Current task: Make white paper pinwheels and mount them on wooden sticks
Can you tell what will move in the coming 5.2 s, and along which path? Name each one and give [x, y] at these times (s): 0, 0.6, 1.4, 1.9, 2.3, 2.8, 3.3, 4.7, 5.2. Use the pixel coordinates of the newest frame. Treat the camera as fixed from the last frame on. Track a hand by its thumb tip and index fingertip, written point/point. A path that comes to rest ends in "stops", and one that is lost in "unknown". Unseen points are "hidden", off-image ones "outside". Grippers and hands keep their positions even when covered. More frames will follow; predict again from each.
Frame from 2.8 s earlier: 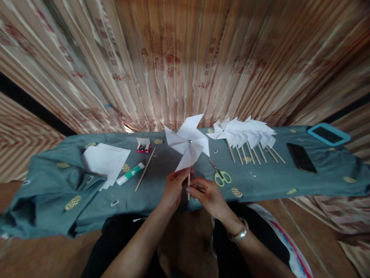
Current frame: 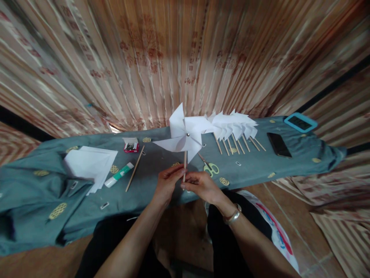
right hand: [178, 186]/[179, 187] [201, 157]/[203, 148] [192, 164]/[195, 164] [219, 145]/[222, 137] [213, 148]/[216, 141] [200, 158]/[203, 154] [189, 163]/[193, 162] [211, 151]/[214, 145] [204, 157]/[206, 151]

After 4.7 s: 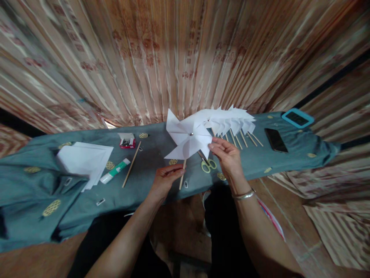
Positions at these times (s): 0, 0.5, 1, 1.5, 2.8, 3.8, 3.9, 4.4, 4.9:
white paper pinwheel on a wooden stick: [191, 134] [189, 133] [190, 134] [189, 134] [196, 144] [200, 153] stops
left hand: [186, 170]/[184, 166] [186, 170]/[184, 165] [187, 170]/[184, 165] [186, 169]/[183, 165] [187, 178]/[184, 174] [186, 184]/[185, 181] [187, 183]/[185, 181] [185, 183]/[184, 181] [184, 184]/[184, 182]
right hand: [209, 146]/[211, 140] [201, 152]/[203, 147] [194, 156]/[197, 152] [195, 154]/[195, 153] [224, 140]/[226, 132] [214, 147]/[213, 147] [213, 147]/[213, 147] [214, 147]/[212, 150] [212, 149]/[208, 153]

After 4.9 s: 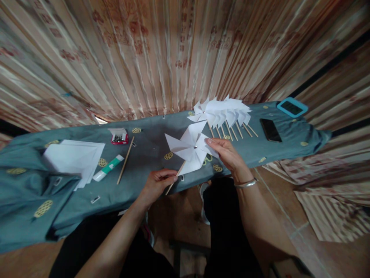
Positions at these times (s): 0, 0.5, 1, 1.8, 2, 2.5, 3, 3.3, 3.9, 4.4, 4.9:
white paper pinwheel on a wooden stick: [195, 148] [195, 147] [194, 146] [189, 140] [188, 138] [186, 135] [186, 135] [186, 134] [188, 134] [182, 125] [183, 122]
left hand: [179, 178]/[179, 176] [179, 178]/[180, 175] [180, 177]/[180, 175] [180, 173]/[179, 170] [179, 172]/[178, 169] [179, 170]/[179, 167] [180, 170]/[180, 166] [181, 169]/[181, 165] [183, 169]/[182, 164] [183, 161]/[181, 156] [186, 158]/[184, 155]
right hand: [206, 141]/[202, 146] [201, 150]/[201, 147] [200, 151]/[201, 146] [203, 136]/[195, 146] [200, 138]/[193, 148] [193, 144]/[187, 153] [187, 145]/[181, 155] [185, 146]/[181, 158] [181, 146]/[177, 161] [181, 154]/[174, 154] [193, 144]/[193, 153]

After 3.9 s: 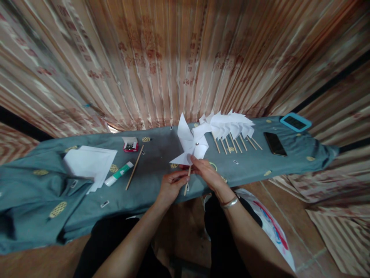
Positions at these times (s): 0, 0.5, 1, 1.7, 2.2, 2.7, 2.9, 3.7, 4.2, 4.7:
white paper pinwheel on a wooden stick: [195, 144] [191, 136] [191, 134] [202, 144] [201, 144] [201, 143] [200, 143] stops
left hand: [190, 178]/[189, 173] [191, 170]/[189, 165] [194, 167]/[192, 164] [199, 177]/[196, 175] [197, 176]/[194, 174] [196, 175]/[192, 173] stops
right hand: [190, 156]/[184, 170] [189, 163]/[182, 163] [200, 154]/[200, 162] [221, 140]/[214, 141] [217, 143]/[212, 147] [217, 146]/[214, 152] [216, 146]/[215, 152] [211, 150]/[210, 154] [205, 152]/[204, 156] [201, 154]/[200, 157]

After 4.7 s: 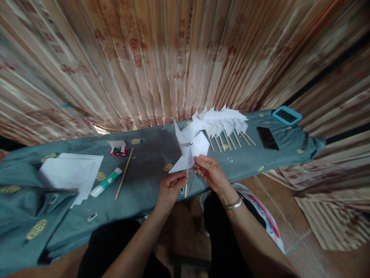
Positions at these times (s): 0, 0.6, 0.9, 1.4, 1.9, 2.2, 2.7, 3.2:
white paper pinwheel on a wooden stick: [191, 144] [190, 143] [184, 139] [190, 138] [210, 110] [202, 120] [199, 123] [198, 125]
left hand: [190, 178]/[187, 175] [190, 178]/[186, 174] [185, 174]/[182, 170] [192, 173]/[189, 168] [192, 174]/[189, 166] [188, 177]/[186, 169] [189, 180]/[188, 172] [186, 181]/[186, 173]
right hand: [194, 159]/[193, 161] [191, 159]/[187, 166] [188, 165]/[185, 165] [185, 165]/[187, 167] [209, 134]/[209, 136] [205, 138]/[205, 140] [203, 138]/[205, 139] [204, 141]/[206, 141]

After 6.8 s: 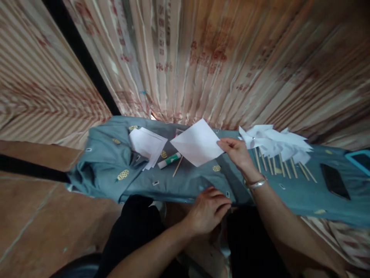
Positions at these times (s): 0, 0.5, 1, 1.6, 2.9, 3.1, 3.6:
square white paper sheet: [198, 143] [220, 183] [218, 172] [211, 170] stops
left hand: [231, 205]/[234, 207] [210, 202]/[216, 185] [207, 183]/[209, 183] [214, 197]/[219, 184] [212, 199]/[216, 183] stops
right hand: [216, 142]/[214, 144] [232, 174]/[228, 177] [229, 189]/[224, 179] [219, 167]/[218, 168] [219, 166]/[218, 168] [218, 166]/[218, 167] [215, 173]/[223, 159]

